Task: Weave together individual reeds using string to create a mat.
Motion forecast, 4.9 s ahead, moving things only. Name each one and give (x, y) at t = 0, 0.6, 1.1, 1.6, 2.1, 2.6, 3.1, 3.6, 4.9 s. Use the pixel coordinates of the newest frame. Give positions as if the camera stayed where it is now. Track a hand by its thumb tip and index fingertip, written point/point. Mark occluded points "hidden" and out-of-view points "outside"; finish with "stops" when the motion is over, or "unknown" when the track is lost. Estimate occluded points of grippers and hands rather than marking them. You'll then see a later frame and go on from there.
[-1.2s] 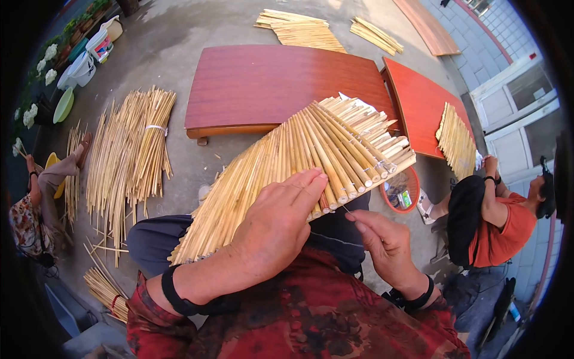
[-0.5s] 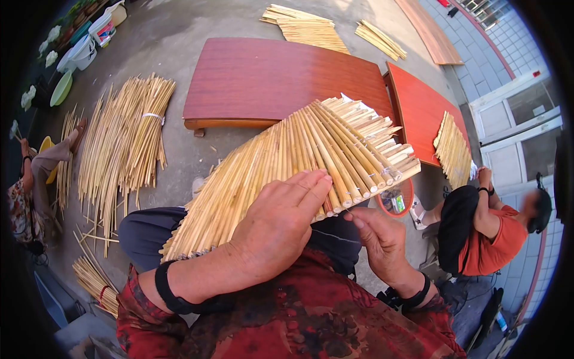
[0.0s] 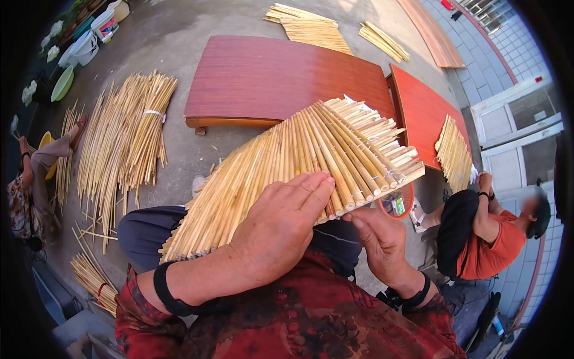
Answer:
woven reed mat: (295, 164) (295, 163) (298, 160) (292, 160) (293, 163) (297, 165) (303, 161) (300, 163) (255, 111)
needle with thin string: (345, 239) (345, 237) (344, 238) (340, 236) (339, 239) (344, 237) (355, 235) (360, 224) hidden

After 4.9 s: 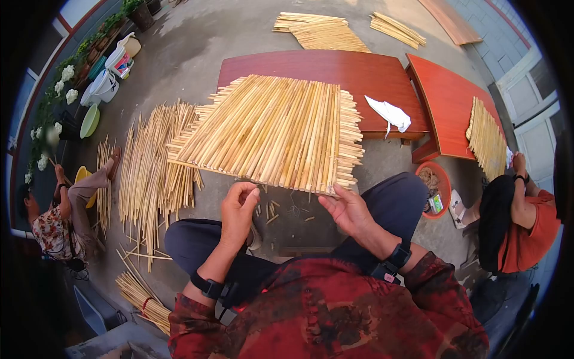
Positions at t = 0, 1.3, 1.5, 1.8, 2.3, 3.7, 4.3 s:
woven reed mat: (276, 130) (256, 122) (261, 120) (263, 122) (273, 123) (270, 115) (262, 128)
left hand: (265, 193)/(263, 184) (279, 194)/(283, 195) (279, 195)/(283, 196) (277, 193)/(281, 193) (278, 195)/(281, 195) (279, 191)/(283, 192) (281, 192)/(285, 191)
right hand: (337, 185)/(327, 180) (281, 191)/(282, 187) (283, 195)/(284, 189) (275, 190)/(279, 187) (281, 192)/(285, 188) (275, 179)/(279, 176) (288, 187)/(288, 184)

